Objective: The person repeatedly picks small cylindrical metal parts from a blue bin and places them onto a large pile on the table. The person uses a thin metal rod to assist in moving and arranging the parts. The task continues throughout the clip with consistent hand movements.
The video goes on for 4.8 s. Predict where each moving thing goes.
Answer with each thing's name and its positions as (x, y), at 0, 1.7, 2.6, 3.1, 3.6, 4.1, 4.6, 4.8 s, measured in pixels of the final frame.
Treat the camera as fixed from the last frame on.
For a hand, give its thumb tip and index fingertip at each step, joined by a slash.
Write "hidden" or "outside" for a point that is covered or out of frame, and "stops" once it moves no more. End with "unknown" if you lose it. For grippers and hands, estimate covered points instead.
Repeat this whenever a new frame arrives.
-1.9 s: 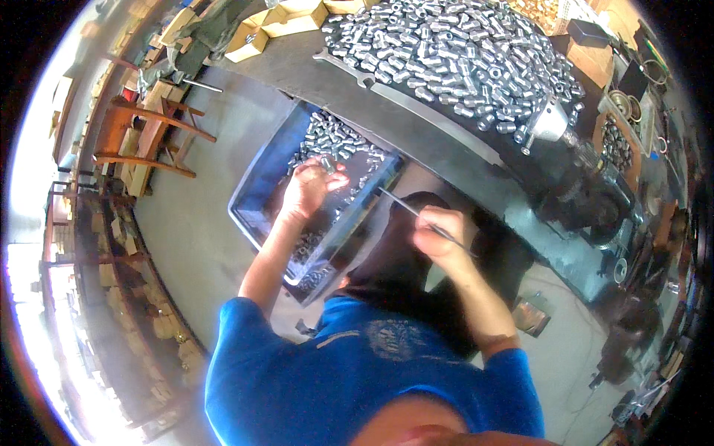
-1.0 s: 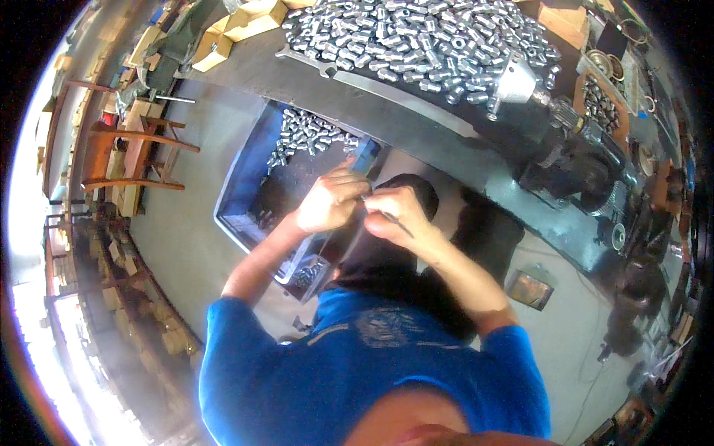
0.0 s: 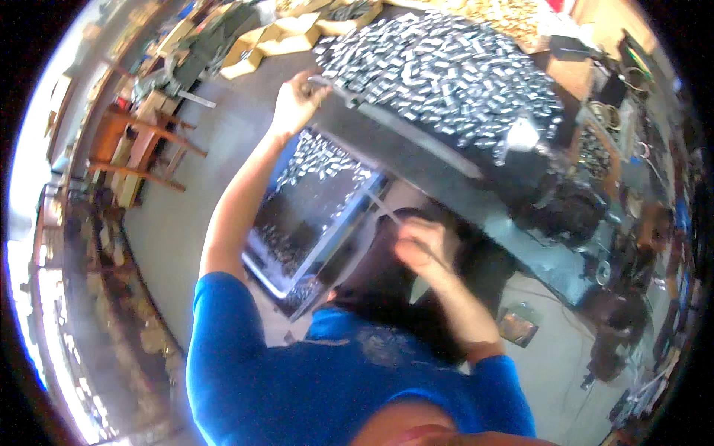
thin metal rod: (409, 231) (412, 240) (413, 244) (414, 235) (414, 228) (406, 234) (406, 233) (398, 241)
small cylindrical metal part: hidden (333, 199) (331, 180) (347, 152) hidden hidden hidden hidden
left hand: (329, 90)/(321, 75) (338, 210)/(338, 197) (335, 190)/(337, 174) (355, 163)/(358, 149) (384, 25)/(367, 5) (255, 225)/(257, 219) (267, 225)/(265, 217) (288, 217)/(289, 205)
right hand: (403, 240)/(409, 242) (400, 255)/(412, 252) (400, 259)/(418, 255) (400, 250)/(420, 249) (405, 237)/(414, 240) (398, 246)/(410, 244) (392, 244)/(409, 244) (388, 255)/(401, 253)

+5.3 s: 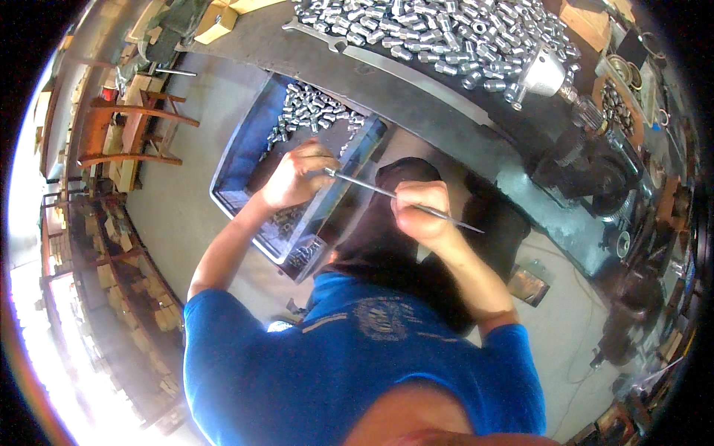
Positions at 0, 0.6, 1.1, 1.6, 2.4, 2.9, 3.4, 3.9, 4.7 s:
thin metal rod: (406, 202) (413, 197) (417, 191) (420, 182) (413, 185) (405, 195) (416, 205) (394, 195) (434, 191)
small cylindrical metal part: (327, 171) (323, 140) (331, 110) outside hidden hidden hidden hidden hidden
small cylindrical metal part: hidden hidden hidden hidden hidden (286, 172) (330, 158) (371, 185) (323, 122)
left hand: (332, 182)/(338, 167) (323, 152)/(327, 134) (334, 118)/(335, 97) outside (267, 197)/(265, 191) (290, 182)/(288, 170) (340, 169)/(343, 156) (373, 198)/(379, 181) (328, 134)/(332, 116)
right hand: (394, 222)/(409, 216) (405, 216)/(419, 212) (408, 207)/(423, 206) (417, 196)/(423, 198) (408, 198)/(417, 197) (396, 212)/(407, 209) (409, 226)/(425, 219) (387, 213)/(401, 207) (419, 205)/(437, 204)

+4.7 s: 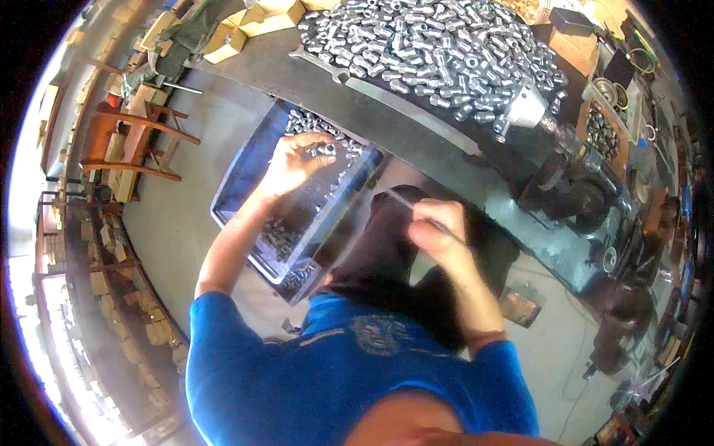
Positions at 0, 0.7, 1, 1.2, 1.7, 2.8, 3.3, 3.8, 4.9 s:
thin metal rod: (426, 217) (417, 221) (423, 215) (407, 211) (405, 217) (411, 215) (417, 220) (403, 215) (413, 215)
small cylindrical metal part: (325, 151) (359, 177) (335, 127) (327, 31) hidden hidden hidden hidden hidden
left hand: (329, 162)/(334, 145) (360, 187)/(365, 173) (341, 134)/(340, 121) (338, 39)/(332, 23) (244, 202)/(252, 193) (253, 212)/(254, 213) (256, 203)/(251, 201) (248, 212)/(244, 212) (264, 205)/(257, 202)
right hand: (413, 230)/(429, 229) (400, 236)/(420, 235) (411, 233)/(427, 232) (403, 228)/(415, 228) (398, 229)/(407, 227) (407, 226)/(414, 225) (394, 229)/(408, 225) (389, 229)/(402, 225) (404, 229)/(414, 226)

